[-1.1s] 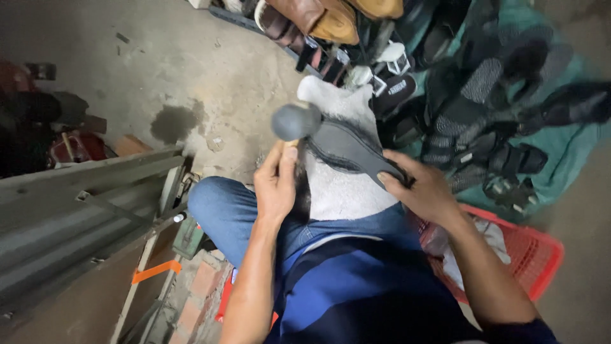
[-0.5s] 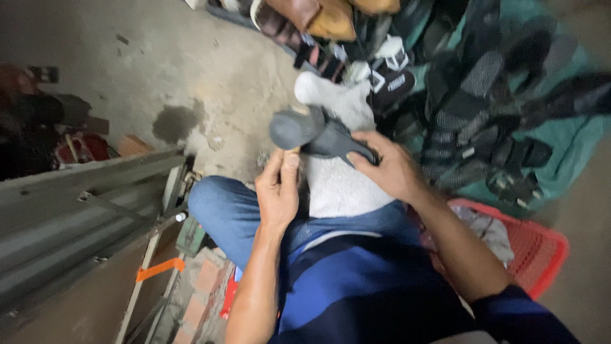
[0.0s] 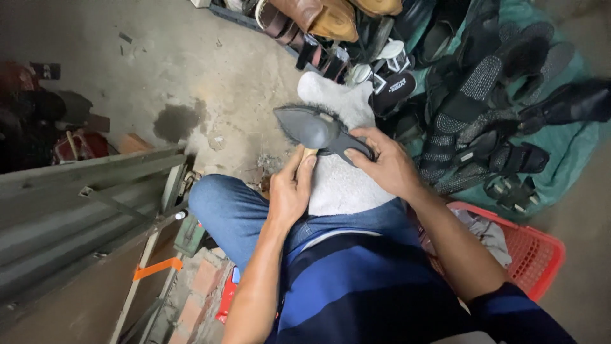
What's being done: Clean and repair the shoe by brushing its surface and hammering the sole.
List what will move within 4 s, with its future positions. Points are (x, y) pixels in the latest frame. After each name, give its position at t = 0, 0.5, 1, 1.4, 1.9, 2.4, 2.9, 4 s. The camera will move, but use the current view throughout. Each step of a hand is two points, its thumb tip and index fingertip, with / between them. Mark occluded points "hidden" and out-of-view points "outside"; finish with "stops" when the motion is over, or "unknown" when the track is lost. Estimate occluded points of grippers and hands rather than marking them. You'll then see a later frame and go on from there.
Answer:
rubber mallet with wooden handle: (314, 138) (318, 145) (312, 161) (300, 142) (325, 149) (296, 153) (291, 143) (184, 209)
black pointed furry mule shoe: (329, 134) (318, 133) (321, 133) (343, 71) (370, 97) (382, 104) (387, 102) (348, 155)
left hand: (309, 159)/(306, 146) (316, 165)/(311, 146) (311, 177)/(307, 156) (299, 165)/(292, 140) (320, 166)/(311, 146) (294, 177)/(289, 158) (297, 165)/(293, 151) (206, 219)/(198, 211)
right hand: (349, 152)/(350, 131) (351, 108)/(351, 93) (300, 129)/(307, 105) (349, 53)/(360, 46) (383, 91)/(404, 76) (402, 100)/(422, 81) (402, 101)/(420, 84) (340, 183)/(352, 168)

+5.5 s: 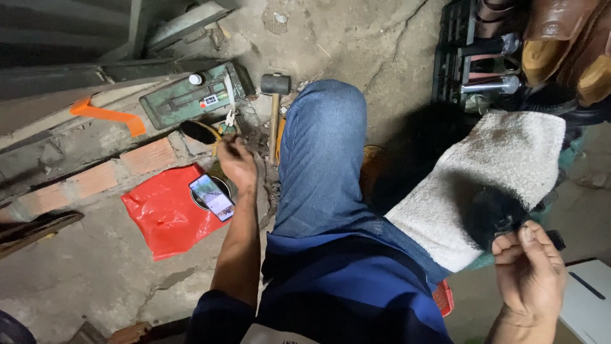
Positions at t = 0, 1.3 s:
black pointed furry mule shoe: (501, 222) (518, 190)
yellow wooden shoe brush: (203, 134) (292, 112)
left hand: (237, 140)/(235, 137) (307, 167)/(274, 133)
right hand: (523, 232)/(519, 224) (537, 217)/(524, 199)

